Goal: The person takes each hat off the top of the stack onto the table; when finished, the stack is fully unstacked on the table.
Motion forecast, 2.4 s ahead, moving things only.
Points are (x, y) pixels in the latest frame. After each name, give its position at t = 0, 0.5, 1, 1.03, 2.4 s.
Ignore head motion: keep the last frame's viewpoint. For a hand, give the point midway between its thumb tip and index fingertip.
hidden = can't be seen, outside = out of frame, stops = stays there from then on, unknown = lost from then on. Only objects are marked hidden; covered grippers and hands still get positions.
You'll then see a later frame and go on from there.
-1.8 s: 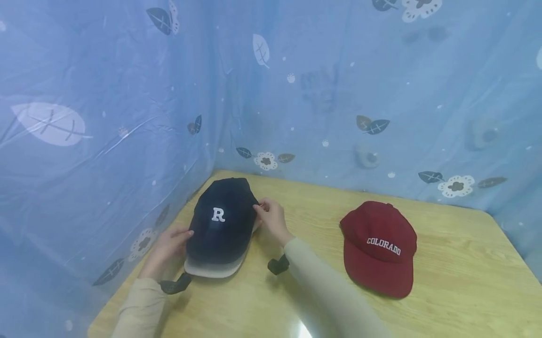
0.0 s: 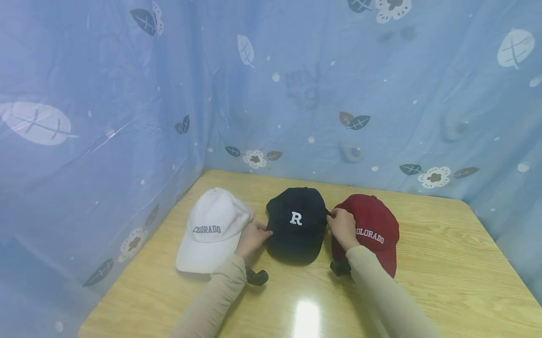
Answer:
white COLORADO baseball cap: (211, 229) (211, 229) (211, 229) (211, 229) (215, 208)
left hand: (271, 232) (260, 221) (187, 219) (185, 222) (185, 223)
right hand: (331, 216) (329, 203) (269, 200) (266, 202) (253, 191)

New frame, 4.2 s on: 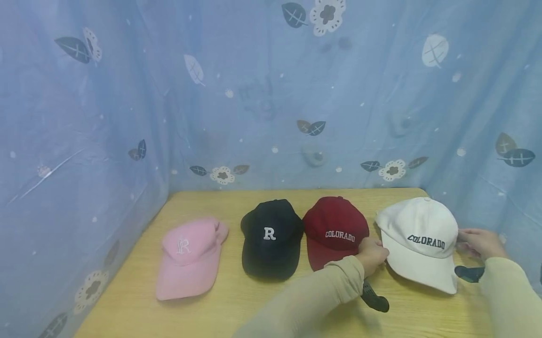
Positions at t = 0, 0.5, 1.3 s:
left hand: (387, 256) (339, 221) unknown

